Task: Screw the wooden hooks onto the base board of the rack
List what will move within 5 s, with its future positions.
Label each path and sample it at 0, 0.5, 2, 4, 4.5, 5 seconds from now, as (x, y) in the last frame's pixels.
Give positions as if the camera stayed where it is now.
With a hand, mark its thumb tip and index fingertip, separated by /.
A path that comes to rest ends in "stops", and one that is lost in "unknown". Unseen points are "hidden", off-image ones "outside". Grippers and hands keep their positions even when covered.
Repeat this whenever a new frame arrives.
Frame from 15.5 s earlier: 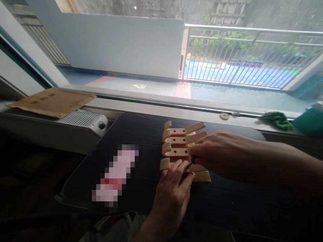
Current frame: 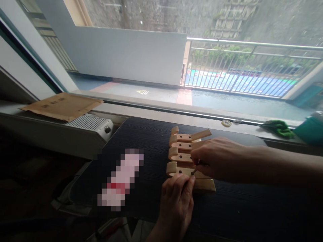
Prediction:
wooden rack with four hooks: (188, 159) (188, 159) (179, 161) hidden hidden (193, 179)
small black-handled screwdriver: (198, 165) (196, 169) (206, 150) (229, 195) (225, 196) (227, 192)
left hand: (188, 190)/(195, 177) (188, 190)/(195, 178) (162, 151)/(160, 142) unknown
right hand: (200, 164)/(203, 169) (200, 162)/(205, 168) (212, 158)/(203, 154) (238, 208)/(225, 190) (234, 211)/(223, 192) (225, 199)/(219, 187)

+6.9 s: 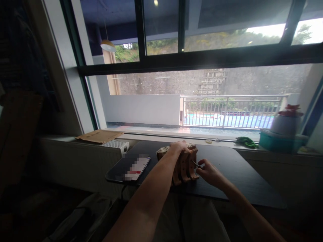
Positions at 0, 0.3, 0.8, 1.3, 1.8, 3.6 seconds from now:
right hand: (196, 167)/(198, 165) (200, 167)/(200, 165) (202, 169)/(200, 170) (201, 166)/(200, 166) (205, 169)/(200, 168) (202, 170)/(196, 163)

